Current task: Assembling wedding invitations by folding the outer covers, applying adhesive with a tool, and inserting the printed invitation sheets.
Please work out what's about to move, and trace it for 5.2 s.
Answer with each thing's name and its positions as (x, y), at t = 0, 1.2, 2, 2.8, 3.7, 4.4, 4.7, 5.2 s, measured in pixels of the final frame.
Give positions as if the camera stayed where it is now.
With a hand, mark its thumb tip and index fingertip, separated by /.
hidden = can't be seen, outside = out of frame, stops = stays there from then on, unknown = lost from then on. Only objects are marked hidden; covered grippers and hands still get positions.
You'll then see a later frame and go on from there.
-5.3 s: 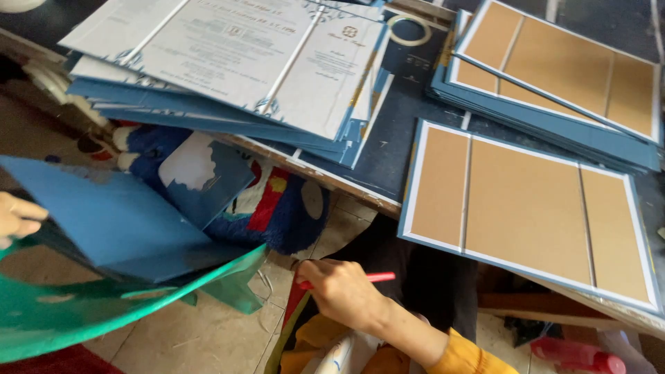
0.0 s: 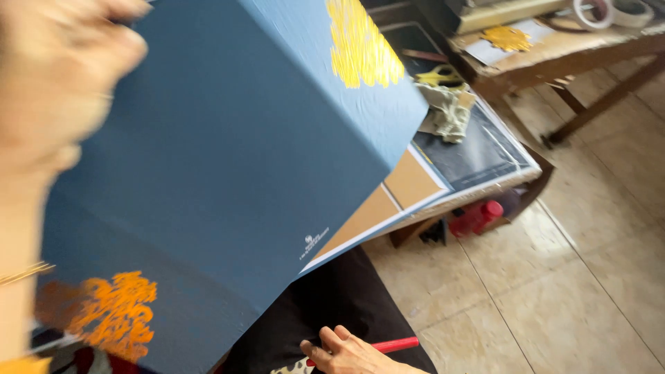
red pen-shaped tool: (379, 348) (401, 327) (395, 310) (404, 303) (428, 149) (471, 177) (468, 192) (476, 226)
blue invitation cover with gold ornaments: (213, 177) (300, 194) (288, 188) (298, 195) (286, 184) (308, 210) (310, 203) (315, 198)
left hand: (178, 54)/(189, 30) (220, 273)/(200, 244) (193, 266)/(176, 248) (201, 259)/(181, 234) (181, 261)/(157, 230) (174, 265)/(180, 248) (189, 276)/(186, 252) (194, 278)/(189, 249)
right hand: (312, 364)/(313, 355) (372, 331)/(365, 332) (361, 304)/(365, 306) (369, 296)/(362, 288) (415, 160)/(424, 158) (454, 180)/(467, 190) (455, 197)/(463, 202) (455, 204)/(452, 194)

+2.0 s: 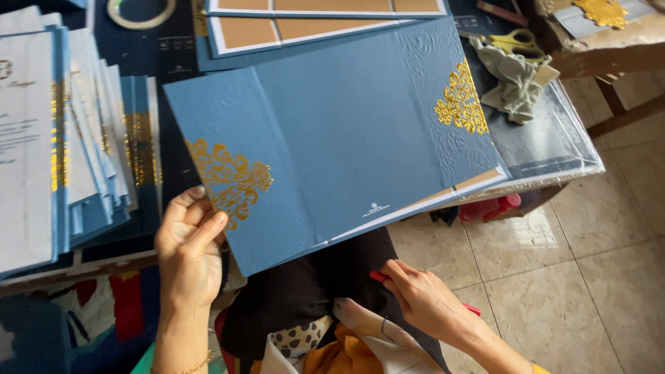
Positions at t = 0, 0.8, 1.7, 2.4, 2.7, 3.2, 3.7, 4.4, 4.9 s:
red pen-shaped tool: (426, 294) (443, 291) (496, 127) (535, 167) (530, 183) (533, 222) (517, 252) (479, 252) (461, 252)
blue invitation cover with gold ornaments: (338, 145) (339, 154) (333, 140) (343, 172) (357, 167) (366, 162) (359, 165) (400, 162) (376, 88)
left hand: (222, 217)/(203, 193) (227, 209)/(206, 177) (206, 207)/(180, 168) (199, 212)/(207, 193) (216, 227)/(213, 199) (224, 231)/(219, 197) (377, 250)/(389, 215) (409, 216)/(424, 196) (313, 29)/(337, 36)
right hand: (389, 281)/(393, 284) (405, 276)/(398, 267) (477, 137)/(489, 137) (515, 167)/(527, 181) (513, 186)/(521, 193) (514, 194)/(512, 182) (498, 234)/(496, 226) (469, 246)/(467, 251) (450, 249)/(448, 250)

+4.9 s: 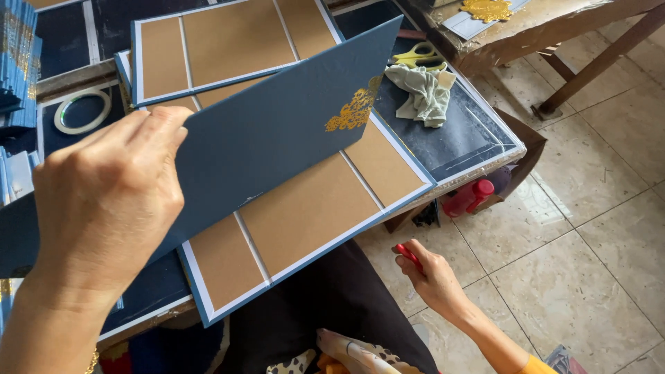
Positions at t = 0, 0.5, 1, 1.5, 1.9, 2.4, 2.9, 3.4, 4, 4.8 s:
red pen-shaped tool: (412, 259) (409, 262) (410, 257) (390, 265) (431, 280) (404, 248) (398, 248) (492, 202) (492, 212) (491, 220)
blue invitation cover with gold ornaments: (239, 151) (221, 150) (180, 106) (248, 163) (294, 201) (295, 186) (291, 177) (296, 181) (301, 208) (237, 109)
left hand: (163, 123)/(183, 124) (159, 103)/(178, 81) (32, 29)/outside unknown
right hand: (400, 259)/(400, 259) (398, 262)/(401, 264) (392, 258)/(398, 265) (371, 267)/(376, 274) (394, 270)/(385, 263) (384, 233)/(372, 214) (382, 238)/(371, 206) (471, 175)/(469, 164) (475, 191)/(466, 171) (478, 209)/(465, 177)

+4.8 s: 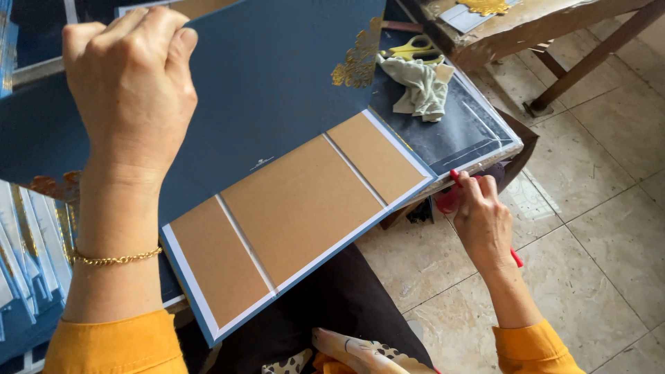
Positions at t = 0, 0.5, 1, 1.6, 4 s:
red pen-shaped tool: (486, 218) (486, 220) (487, 217) (398, 266) (446, 185)
blue invitation cover with gold ornaments: (223, 104) (227, 96) (265, 137) (284, 197) (294, 179)
left hand: (186, 32)/(184, 49) (184, 47)/(189, 10) (221, 135)/(246, 110) (315, 258)/(324, 242) unknown
right hand: (474, 207)/(461, 175) (474, 206)/(461, 177) (474, 204)/(461, 175) (382, 249)/(369, 230) (390, 159)/(387, 134)

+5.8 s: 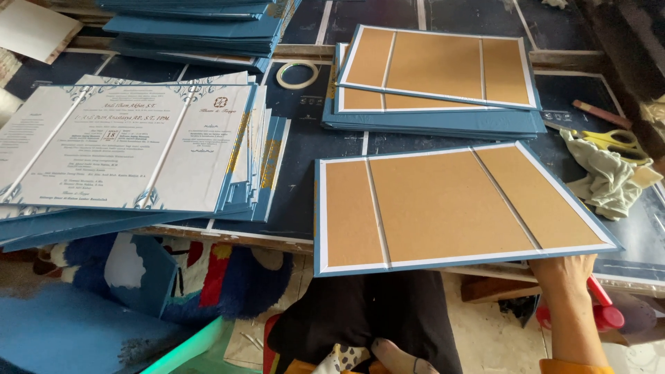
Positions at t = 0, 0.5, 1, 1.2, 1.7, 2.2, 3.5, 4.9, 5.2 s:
red pen-shaped tool: (597, 289) (654, 265) (461, 308) (457, 327) (474, 365) outside (455, 300) (434, 309) (487, 306)
blue invitation cover with gold ornaments: hidden hidden (286, 101) (346, 91) (458, 181) (449, 188) (427, 195) stops
right hand: (539, 234)/(547, 208) (607, 271)/(621, 245) (418, 288)/(425, 287) (413, 310)/(416, 306) (432, 340)/(415, 331) (434, 366)/(418, 348) (426, 284)/(428, 249) (391, 323)/(418, 253) (475, 284)/(466, 257)

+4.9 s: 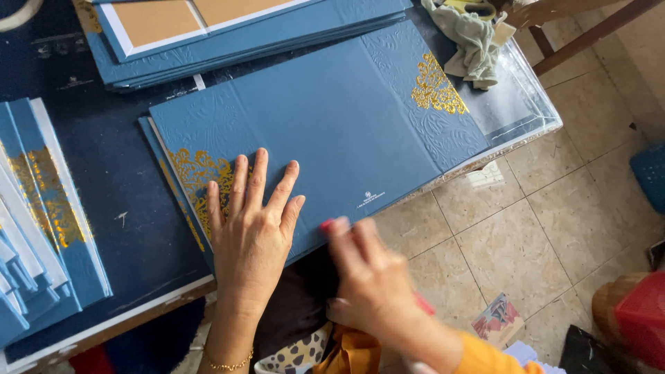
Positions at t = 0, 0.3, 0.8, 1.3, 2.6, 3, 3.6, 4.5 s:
red pen-shaped tool: (378, 268) (425, 241) (435, 233) (431, 233) (400, 177) (398, 182) (424, 223) (418, 217)
left hand: (302, 198)/(295, 163) (303, 198)/(296, 162) (302, 199)/(296, 164) (303, 200)/(296, 164) (304, 200)/(295, 166) (305, 201)/(295, 167) (304, 201)/(294, 168) (216, 202)/(229, 172)
right hand: (341, 302)/(339, 220) (405, 221)/(388, 198) (416, 210)/(400, 187) (406, 205)/(392, 189) (358, 195)/(341, 206) (354, 203)/(342, 213) (377, 226)/(359, 228) (377, 210)/(357, 198)

